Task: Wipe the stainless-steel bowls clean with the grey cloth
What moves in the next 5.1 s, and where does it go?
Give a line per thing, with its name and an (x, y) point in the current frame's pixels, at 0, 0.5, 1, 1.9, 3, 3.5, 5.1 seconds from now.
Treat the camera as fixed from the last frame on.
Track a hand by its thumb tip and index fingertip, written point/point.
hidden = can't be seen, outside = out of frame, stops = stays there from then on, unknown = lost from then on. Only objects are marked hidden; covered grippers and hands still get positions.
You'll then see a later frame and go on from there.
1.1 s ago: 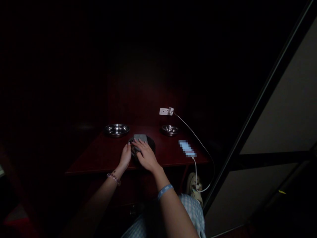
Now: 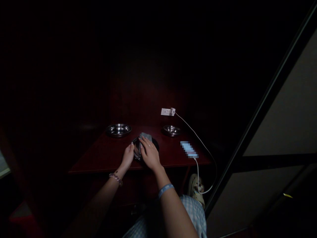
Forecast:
grey cloth: (145, 139) (158, 141) (158, 141) (155, 143) (154, 140) (151, 140) (152, 142)
right hand: (141, 146)/(138, 138) (153, 143)/(153, 138) (153, 144)/(153, 138) (155, 143)/(158, 139) (149, 144)/(151, 138) (148, 144)/(149, 137) (158, 138)/(152, 138)

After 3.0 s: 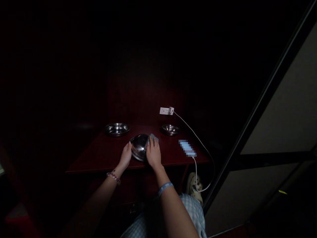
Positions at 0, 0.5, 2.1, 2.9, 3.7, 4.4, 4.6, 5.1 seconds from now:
grey cloth: (153, 139) (150, 139) (151, 142) (149, 141) (146, 141) (135, 143) (136, 143) (155, 140)
right hand: (148, 143)/(149, 137) (147, 143)/(147, 136) (156, 137)/(151, 137) (150, 144)/(151, 133) (134, 153)/(143, 137) (130, 154)/(129, 141) (132, 151)/(130, 140) (150, 141)/(153, 136)

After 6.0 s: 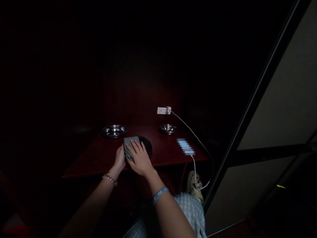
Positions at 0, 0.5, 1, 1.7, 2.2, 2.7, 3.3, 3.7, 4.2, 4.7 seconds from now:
stainless-steel bowl: (138, 149) (137, 150) (136, 147) (139, 145) (140, 144) (142, 145) (150, 136) (147, 137) (143, 139) (138, 138)
grey cloth: (131, 145) (132, 150) (133, 149) (135, 149) (137, 147) (141, 147) (161, 138) (156, 146) (150, 149) (161, 137)
left hand: (127, 141)/(128, 143) (125, 145)/(126, 144) (124, 145)/(127, 142) (128, 141)/(132, 139) (132, 143)/(134, 145) (136, 143)/(138, 142) (136, 143)/(137, 142) (138, 144)/(137, 141) (137, 147)/(133, 140) (133, 146)/(128, 141)
right hand: (126, 157)/(125, 144) (132, 153)/(129, 145) (132, 157)/(129, 145) (133, 156)/(134, 141) (138, 152)/(133, 141) (144, 148)/(139, 137) (157, 144)/(163, 130) (155, 141)/(159, 137) (150, 143)/(152, 142) (157, 138)/(165, 128)

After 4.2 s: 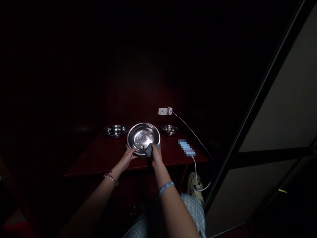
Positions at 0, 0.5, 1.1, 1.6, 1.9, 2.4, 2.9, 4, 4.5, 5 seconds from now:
stainless-steel bowl: (144, 139) (139, 138) (133, 138) (136, 138) (138, 139) (136, 137) (136, 137) (141, 138) (142, 138) (145, 139)
grey cloth: (151, 149) (162, 138) (143, 148) (146, 147) (157, 148) (150, 156) (147, 158) (156, 143) (154, 143) (154, 148)
left hand: (138, 147)/(134, 140) (134, 146)/(129, 141) (131, 145)/(131, 141) (133, 145)/(129, 141) (134, 144)/(130, 142) (134, 145)/(127, 140) (133, 145)/(127, 141) (137, 146)/(131, 142) (137, 147)/(131, 140) (137, 148)/(134, 139)
right hand: (151, 143)/(153, 142) (158, 138)/(166, 128) (148, 151)/(138, 140) (150, 153)/(138, 140) (150, 152)/(139, 140) (150, 150)/(151, 147) (147, 161)/(146, 159) (155, 140)/(152, 139) (155, 143)/(160, 140) (151, 144)/(150, 144)

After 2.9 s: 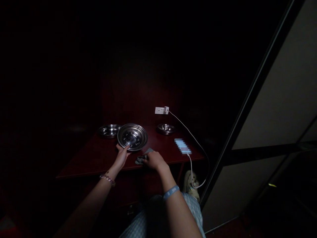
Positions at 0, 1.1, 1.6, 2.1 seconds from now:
stainless-steel bowl: (132, 137) (137, 137) (139, 138) (141, 139)
grey cloth: (144, 157) (152, 142) (151, 142) (151, 147)
left hand: (130, 144)/(123, 140) (134, 145)/(127, 142) (133, 147)/(128, 139) (133, 147)/(130, 139)
right hand: (144, 161)/(142, 158) (151, 139)/(148, 139) (151, 142)/(157, 139) (147, 143)/(146, 144)

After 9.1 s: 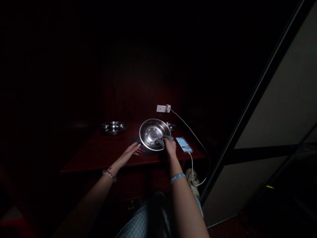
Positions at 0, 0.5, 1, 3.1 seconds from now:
stainless-steel bowl: (155, 135) (149, 140) (148, 141) (142, 140)
grey cloth: (166, 140) (162, 143) (162, 143) (153, 146)
left hand: (140, 144)/(141, 145) (134, 138)/(139, 142) (132, 137)/(138, 139) (136, 146)/(135, 141)
right hand: (165, 138)/(164, 139) (160, 141)/(159, 141) (160, 141)/(159, 142) (151, 144)/(151, 144)

